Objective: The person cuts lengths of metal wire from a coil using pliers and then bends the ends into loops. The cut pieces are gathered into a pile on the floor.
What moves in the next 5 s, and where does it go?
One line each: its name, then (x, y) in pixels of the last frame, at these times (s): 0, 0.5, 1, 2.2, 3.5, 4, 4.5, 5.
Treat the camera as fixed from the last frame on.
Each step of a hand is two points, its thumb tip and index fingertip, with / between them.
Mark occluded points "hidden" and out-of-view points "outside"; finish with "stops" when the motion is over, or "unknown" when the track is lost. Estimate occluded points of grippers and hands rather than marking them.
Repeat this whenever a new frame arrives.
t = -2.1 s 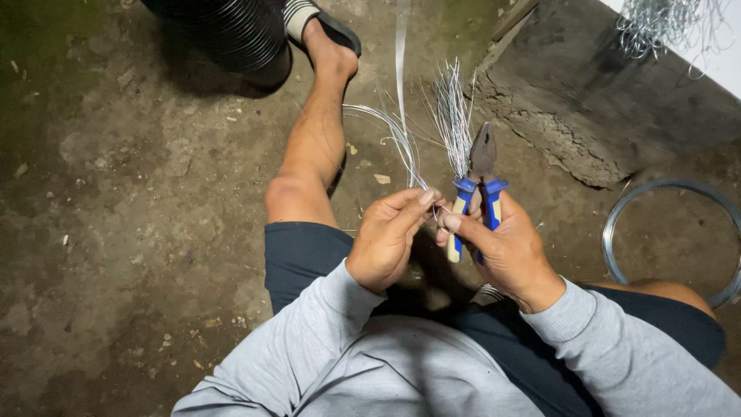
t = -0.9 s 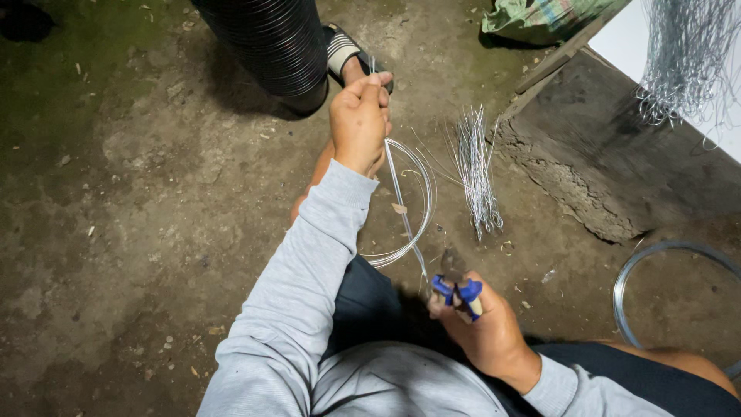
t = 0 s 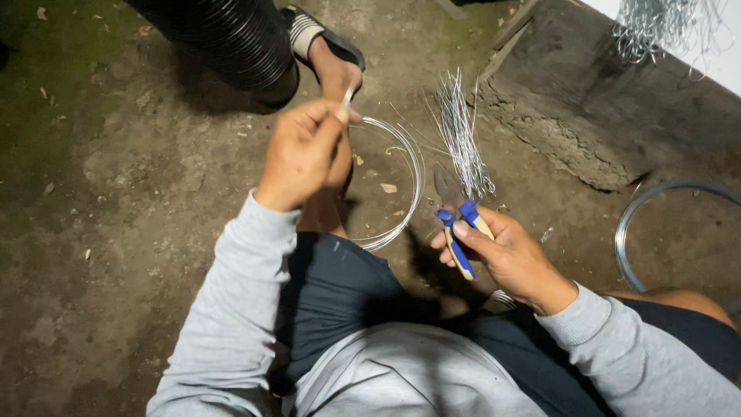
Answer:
blue and cream handled pliers: (459, 217) (451, 225) (455, 226) (455, 234) (472, 181) (470, 168) (474, 168) (460, 182)
bunch of looped wire strands: (340, 174) (361, 240) (367, 249) (373, 250) (372, 224) (384, 227) (437, 209) (420, 185)
left hand: (343, 114)/(357, 123) (414, 206)/(427, 214) (424, 216)/(436, 220) (419, 233)/(450, 194) (370, 126)/(381, 124) (332, 109)/(344, 108) (446, 192)/(428, 159) (426, 161)/(430, 158)
right hand: (462, 229)/(443, 223) (445, 243)/(444, 239) (446, 241)/(449, 236) (451, 250)/(451, 239) (439, 217)/(457, 184) (443, 193)/(451, 173) (452, 190)/(463, 186) (442, 208)/(448, 202)

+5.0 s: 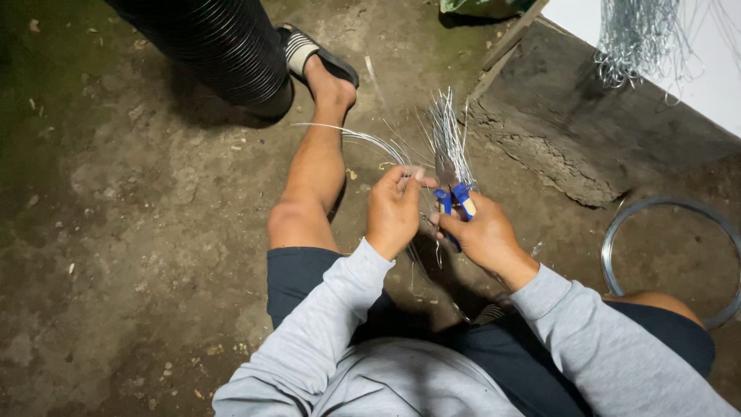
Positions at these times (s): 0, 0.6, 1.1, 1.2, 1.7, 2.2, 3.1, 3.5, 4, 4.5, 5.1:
blue and cream handled pliers: (453, 195) (428, 231) (450, 206) (472, 180) (522, 154) (500, 176) (472, 188) (471, 184) (521, 159) (739, 103) (722, 98)
bunch of looped wire strands: (415, 197) (392, 189) (391, 213) (392, 220) (426, 232) (384, 242) (370, 255) (368, 257) (372, 252) (408, 220) (414, 204)
left hand: (420, 174)/(424, 171) (364, 133)/(377, 117) (373, 143)/(387, 142) (396, 156)/(407, 150) (459, 195)/(456, 188) (431, 179)/(437, 179) (430, 187)/(439, 183) (428, 183)/(442, 180) (413, 174)/(423, 178) (397, 132)/(407, 145) (356, 125)/(366, 127)
right hand: (435, 219)/(441, 213) (419, 250)/(423, 243) (429, 231)/(442, 210) (441, 206)/(461, 180) (469, 176)/(482, 156) (482, 187)/(505, 177) (455, 206)/(468, 208) (457, 203)/(460, 195) (493, 172)/(499, 175) (700, 112)/outside (712, 100)/outside

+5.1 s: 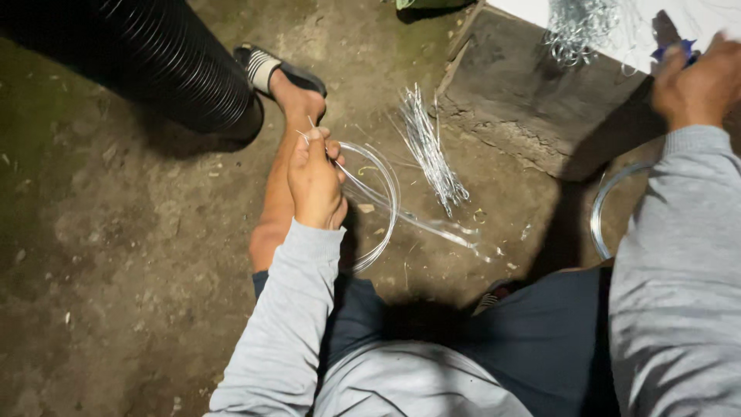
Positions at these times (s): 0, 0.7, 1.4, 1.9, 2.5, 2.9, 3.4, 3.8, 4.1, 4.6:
bunch of looped wire strands: (388, 203) (362, 192) (327, 155) (285, 212) (277, 247) (285, 236) (301, 232) (306, 232) (316, 223) (384, 118)
left hand: (318, 133)/(328, 133) (281, 132)/(293, 126) (346, 170)/(358, 153) (202, 160)/(222, 153) (167, 181)/(198, 190) (186, 185)/(214, 195) (206, 173)/(226, 183) (214, 171)/(239, 179) (230, 166)/(242, 172) (207, 155)/(247, 129)
right hand: (667, 56)/(706, 29) (420, 227)/(429, 235) (371, 208)/(378, 210) (342, 243)/(364, 259) (347, 279)/(375, 297) (347, 273)/(361, 274) (354, 263)/(355, 264) (355, 270)/(355, 279) (369, 263)/(369, 260) (450, 196)/(441, 194)

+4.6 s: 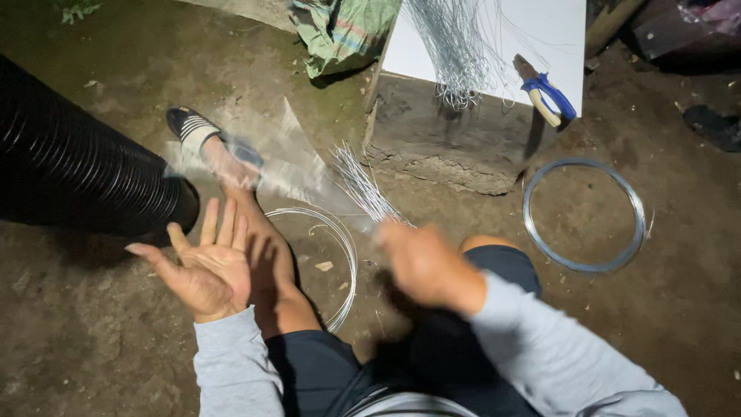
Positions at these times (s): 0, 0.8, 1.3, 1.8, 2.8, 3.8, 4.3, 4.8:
left hand: (138, 260)/(179, 221) (479, 241)/(477, 224) (507, 245)/(508, 244) (524, 270)/(528, 255) (540, 280)/(552, 269) (353, 262)/(349, 265) (345, 269)/(341, 271) (362, 269)/(365, 267)
right hand: (391, 241)/(382, 241) (485, 39)/(498, 42) (484, 166)/(484, 155) (452, 238)/(453, 234) (456, 253)/(457, 250) (533, 298)/(530, 287) (530, 303)/(525, 289) (519, 296)/(522, 284)

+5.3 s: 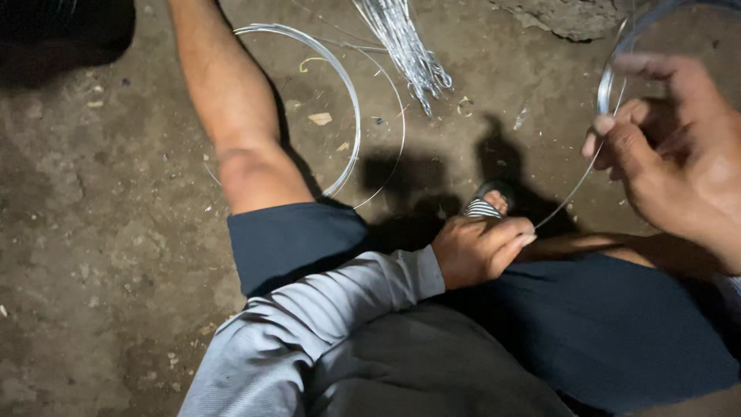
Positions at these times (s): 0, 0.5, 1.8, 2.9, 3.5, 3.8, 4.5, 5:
thin curved wire strands: (579, 185) (613, 115) (391, 23) (340, 68) (328, 68) (311, 76) (328, 30) (313, 74)
left hand: (529, 241)/(530, 230) (421, 145)/(419, 135) (253, 71)/(287, 61) (217, 42)/(250, 31) (242, 74)/(266, 39) (278, 108)/(308, 65) (335, 51)/(377, 18) (346, 71)/outside
right hand: (607, 118)/(628, 64) (621, 133)/(605, 102) (508, 91)/(483, 80) (484, 119)/(458, 105) (463, 119)/(446, 108) (456, 126)/(448, 121) (412, 75)/(389, 70) (409, 79)/(396, 65)

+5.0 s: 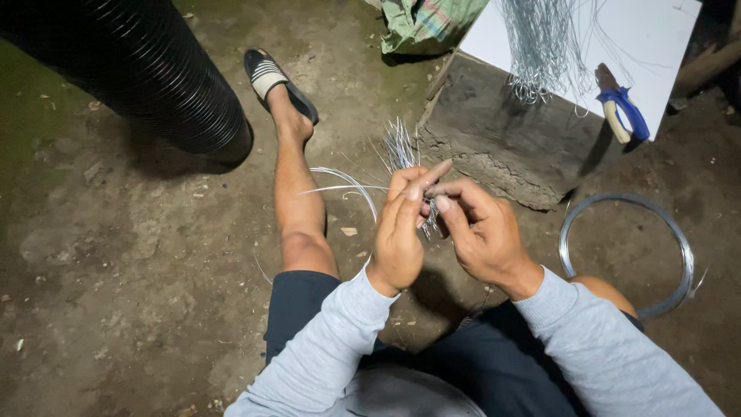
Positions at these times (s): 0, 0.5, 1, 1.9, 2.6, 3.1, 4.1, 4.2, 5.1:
thin curved wire strands: (388, 189) (394, 193) (397, 160) (328, 176) (329, 177) (329, 180) (351, 195) (348, 199) (412, 259)
left hand: (409, 188)/(443, 165) (429, 198)/(430, 191) (374, 187)/(371, 161) (243, 124)/(261, 104) (264, 134)/(282, 117) (260, 135)/(279, 124) (317, 196)/(328, 187) (396, 230)/(401, 221) (407, 262)/(411, 271)
right hand: (440, 202)/(433, 195) (447, 209)/(449, 203) (430, 245)/(427, 235) (433, 239)/(439, 251) (432, 236)/(434, 250) (432, 236)/(433, 248) (431, 216)/(429, 210) (433, 219)/(431, 213) (438, 260)/(423, 246)

